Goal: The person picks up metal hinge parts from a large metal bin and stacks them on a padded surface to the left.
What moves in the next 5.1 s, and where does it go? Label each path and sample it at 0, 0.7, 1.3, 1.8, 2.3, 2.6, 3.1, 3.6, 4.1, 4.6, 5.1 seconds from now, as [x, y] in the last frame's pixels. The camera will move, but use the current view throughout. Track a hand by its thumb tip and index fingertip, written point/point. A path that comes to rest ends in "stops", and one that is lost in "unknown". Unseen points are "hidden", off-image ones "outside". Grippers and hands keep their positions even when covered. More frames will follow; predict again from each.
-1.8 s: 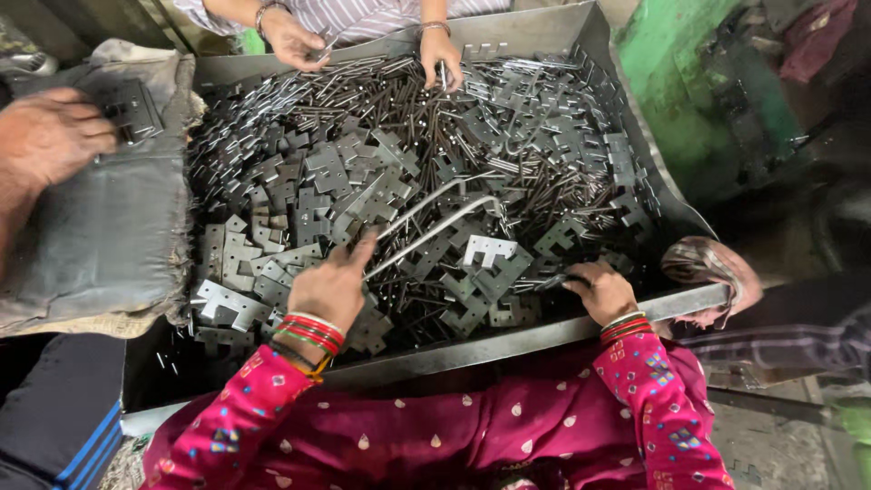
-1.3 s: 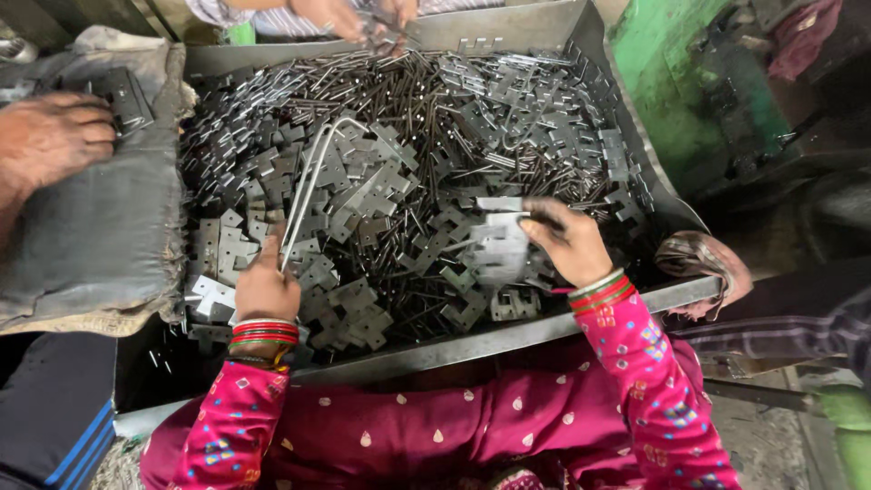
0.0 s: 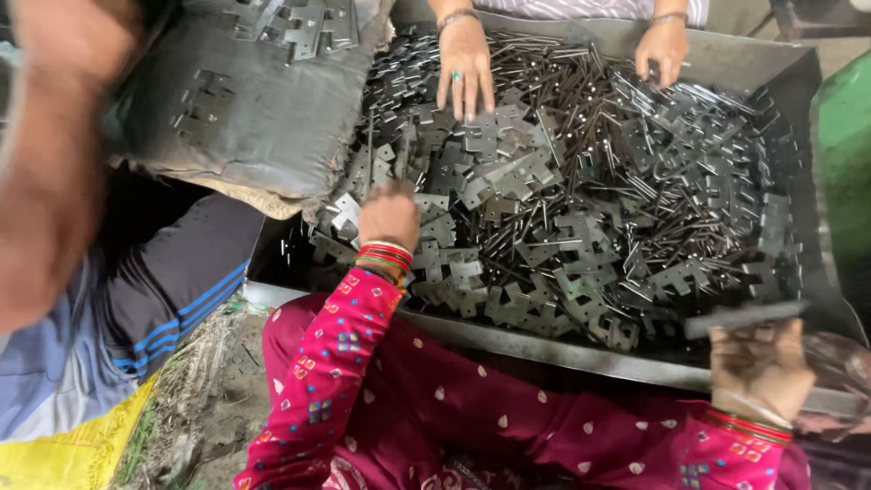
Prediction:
notched steel hinge leaf: [746, 320] [600, 303] [542, 266] [231, 98] [241, 105] stops
notched steel hinge leaf: hidden [461, 192] [532, 266] [232, 99] [255, 113] [255, 113] [255, 113] [255, 113] [255, 113] [255, 113] hidden
notched steel hinge leaf: hidden hidden hidden hidden [602, 292] [592, 294] [516, 303] [524, 253] [595, 285] [445, 155] [215, 82]
notched steel hinge leaf: hidden hidden hidden hidden hidden [444, 248] [478, 213] [473, 204] [481, 202] [445, 155] [215, 82]
left hand: [413, 211]/[404, 195] [455, 205]/[441, 193] [535, 294]/[532, 262] [243, 114]/[236, 89] [440, 234]/[436, 231] [451, 232]/[448, 223] [476, 204]/[481, 199] [455, 155]/[483, 190] [482, 195]/[482, 187] [433, 187]/[435, 169] [215, 67]/[200, 50]
right hand: [813, 322]/[790, 311] [594, 320]/[606, 306] [561, 265]/[535, 264] [535, 309]/[558, 304] [652, 276]/[652, 273] [586, 275]/[575, 280] [516, 321]/[509, 310] [525, 278]/[526, 271] [613, 263]/[600, 251] [516, 289]/[523, 263] [523, 319]/[507, 283]

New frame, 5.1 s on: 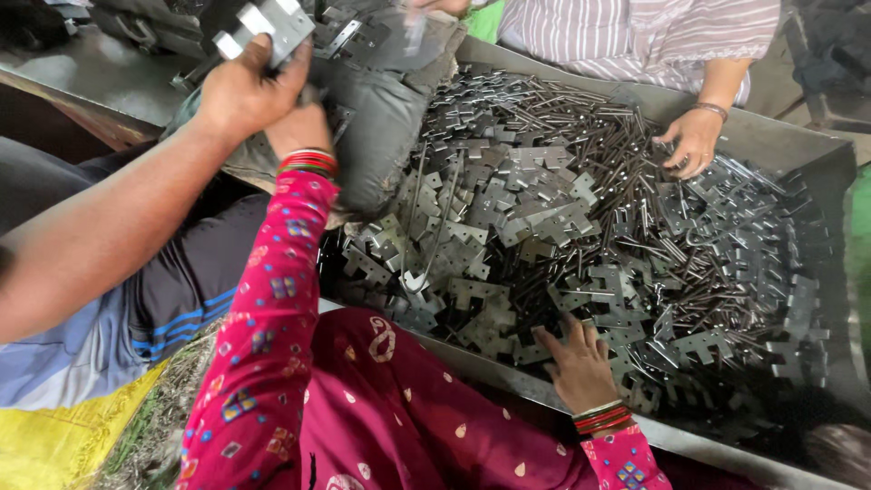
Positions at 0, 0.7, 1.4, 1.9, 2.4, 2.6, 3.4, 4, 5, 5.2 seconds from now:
notched steel hinge leaf: [310, 102] [333, 130] [333, 130] [333, 130] [333, 130] [333, 130] [333, 130] [333, 130] hidden hidden
notched steel hinge leaf: [310, 102] [331, 131] [331, 131] [331, 131] [331, 131] [331, 131] [331, 131] [331, 131] hidden hidden
notched steel hinge leaf: hidden [641, 339] [541, 311] [683, 339] [581, 312] [560, 272] [389, 129] stops
notched steel hinge leaf: hidden hidden [529, 264] [550, 203] [571, 307] [560, 272] [389, 129] stops
notched steel hinge leaf: hidden hidden hidden hidden hidden hidden [660, 337] [679, 356] [647, 366] [597, 347]
notched steel hinge leaf: hidden hidden hidden hidden hidden hidden hidden hidden [550, 247] [584, 299]
left hand: [304, 85]/[295, 69] [506, 303]/[506, 302] [533, 265]/[518, 256] [533, 211]/[530, 179] [557, 314]/[566, 289] [538, 278]/[544, 260] [481, 187]/[472, 172] [507, 291]/[505, 280] [556, 244]/[559, 233] [582, 330]/[574, 303]
right hand: [550, 368]/[539, 329] [641, 352]/[644, 323] [548, 325]/[544, 314] [663, 324]/[658, 326] [592, 313]/[577, 306] [613, 313]/[639, 314] [658, 329]/[672, 333] [693, 343]/[670, 334] [681, 339]/[665, 333] [614, 327]/[607, 315]

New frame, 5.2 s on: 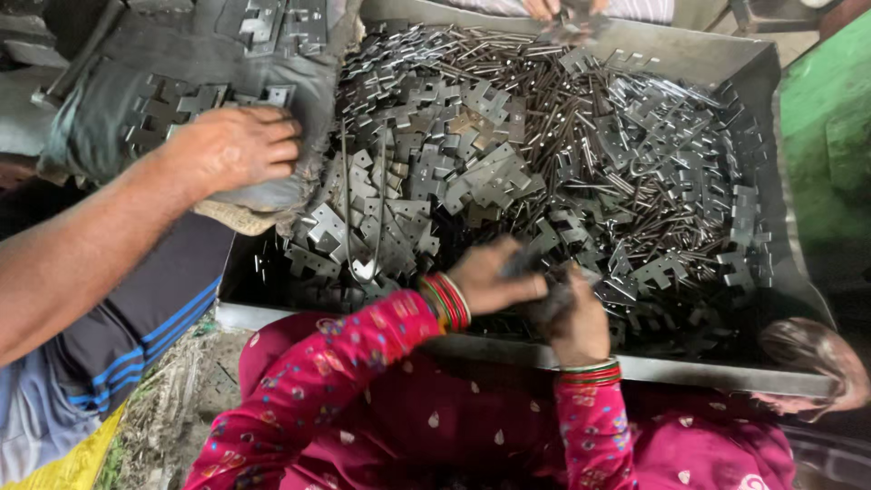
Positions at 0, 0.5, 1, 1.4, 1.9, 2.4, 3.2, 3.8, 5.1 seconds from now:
notched steel hinge leaf: [551, 299] [339, 98] [277, 125] [277, 125] [277, 125] [277, 125] hidden hidden hidden
notched steel hinge leaf: [528, 256] [339, 98] [277, 125] [277, 125] [277, 125] [277, 125] hidden hidden hidden
notched steel hinge leaf: hidden hidden [582, 290] [675, 329] [551, 284] [622, 304] [377, 149] [203, 136] [203, 136]
notched steel hinge leaf: hidden hidden hidden [425, 175] [427, 170] [470, 179] [377, 149] [203, 136] [203, 136]
notched steel hinge leaf: hidden hidden hidden hidden hidden hidden hidden [536, 255] [588, 274]
left hand: [531, 288]/[519, 262] [324, 130]/[327, 110] [382, 146]/[357, 112] [459, 208]/[460, 183] [446, 204]/[449, 186] [464, 169]/[458, 163] [398, 162]/[397, 158] [409, 176]/[405, 162] [478, 179]/[476, 173]
right hand: [563, 277]/[555, 265] [547, 295]/[561, 275] [574, 291]/[585, 278] [726, 311]/[708, 303] [530, 303]/[543, 285] [607, 297]/[608, 293] [502, 274]/[520, 257] [530, 271]/[533, 262] [563, 270]/[573, 265]

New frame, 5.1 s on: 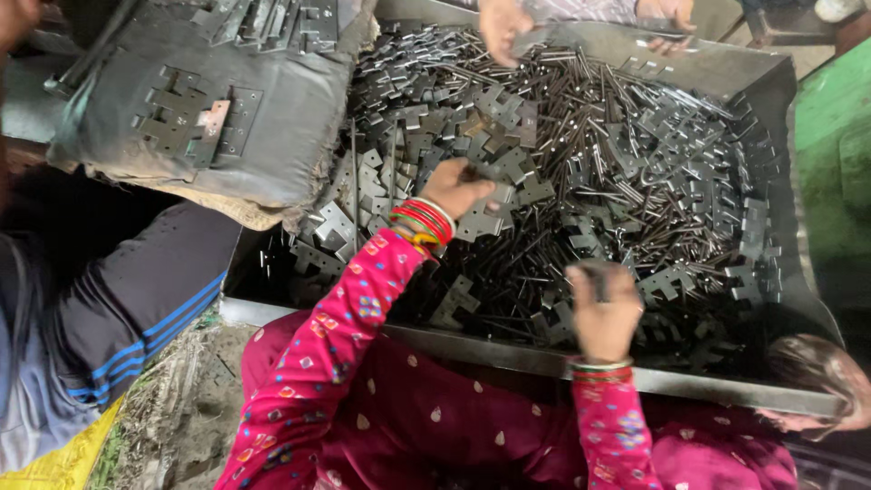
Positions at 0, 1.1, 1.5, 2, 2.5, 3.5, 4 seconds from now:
notched steel hinge leaf: [599, 279] [245, 97] hidden hidden hidden hidden hidden
notched steel hinge leaf: [485, 207] [245, 97] hidden hidden hidden hidden hidden
notched steel hinge leaf: hidden hidden [578, 321] [621, 307] [545, 277] [466, 148] [323, 104]
notched steel hinge leaf: hidden hidden hidden hidden [485, 193] [466, 148] [323, 104]
left hand: [492, 182]/[490, 176] [266, 96]/[256, 82] [472, 188]/[467, 189] [474, 286]/[470, 280] [498, 188]/[493, 185] [442, 185]/[446, 160] [340, 126]/[342, 100]
right hand: [574, 275]/[584, 270] [536, 332]/[554, 318] [562, 330]/[564, 317] [598, 295]/[598, 289] [531, 275]/[541, 260] [575, 279]/[581, 275] [543, 306]/[567, 288]

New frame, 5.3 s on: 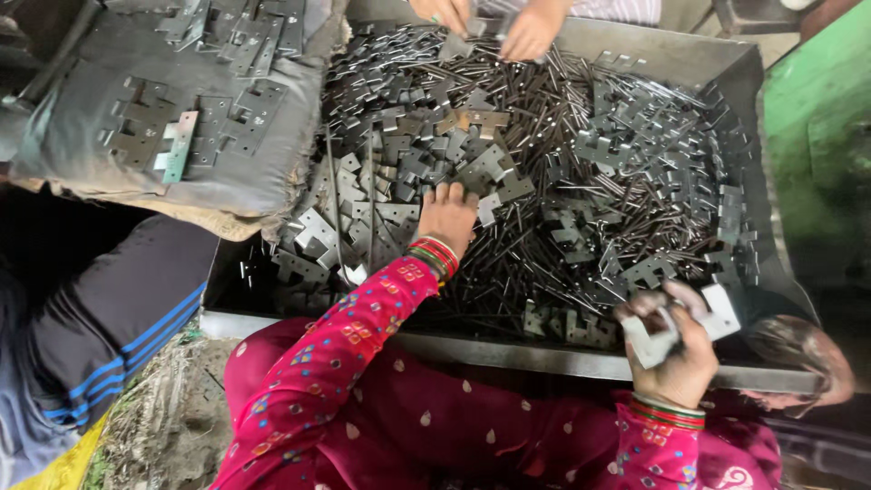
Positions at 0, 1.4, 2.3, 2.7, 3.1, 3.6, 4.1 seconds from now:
notched steel hinge leaf: [680, 324] [515, 247] [202, 113] [224, 132] stops
notched steel hinge leaf: [479, 204] [515, 247] [202, 113] [224, 132] stops
notched steel hinge leaf: hidden hidden hidden [578, 320] [648, 322] [579, 275] [648, 276]
notched steel hinge leaf: hidden hidden hidden hidden hidden [443, 163] [492, 203]
left hand: [468, 231]/[468, 204] [501, 251]/[509, 229] [226, 125]/[224, 115] [427, 171]/[412, 161] [447, 198]/[445, 178] [448, 164]/[435, 157] [485, 211]/[479, 195]
right hand: [671, 309]/[665, 282] [558, 312]/[584, 310] [560, 326]/[588, 325] [556, 316]/[565, 311] [692, 308]/[682, 305] [562, 285]/[568, 274] [635, 277]/[630, 273]

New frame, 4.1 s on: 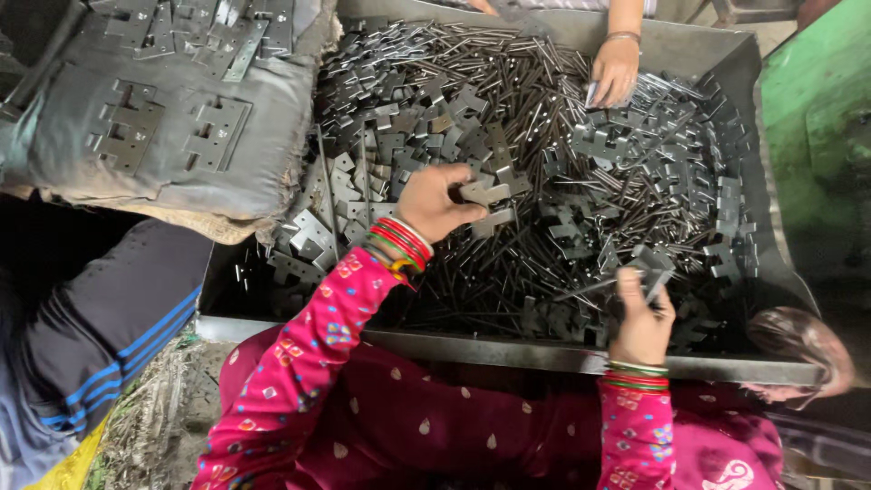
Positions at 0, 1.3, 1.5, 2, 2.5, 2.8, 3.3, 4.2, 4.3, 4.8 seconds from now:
notched steel hinge leaf: [645, 272] [147, 105] [150, 102] [181, 133] [181, 133] [181, 133] hidden hidden hidden hidden
notched steel hinge leaf: [486, 201] [147, 105] [150, 102] [181, 133] [181, 133] [181, 133] hidden hidden hidden hidden
notched steel hinge leaf: hidden hidden hidden [651, 269] [611, 273] [552, 255] [560, 253] [559, 294] [540, 274] [424, 140]
notched steel hinge leaf: hidden hidden hidden hidden hidden hidden [497, 221] [521, 249] [536, 271] [424, 140]
left hand: [478, 209]/[472, 193] [161, 115]/[156, 106] [175, 117]/[170, 104] [454, 190]/[445, 181] [474, 222]/[485, 199] [473, 221]/[477, 205] [485, 218]/[481, 200] [543, 273]/[523, 248] [530, 296]/[529, 254] [402, 186]/[400, 148]
right hand: [632, 273]/[628, 269] [588, 266]/[608, 269] [594, 269]/[607, 272] [700, 285]/[689, 280] [632, 255]/[600, 258] [533, 274]/[548, 263] [537, 275]/[556, 260] [582, 268]/[555, 263] [555, 264]/[536, 259] [568, 250]/[574, 239]

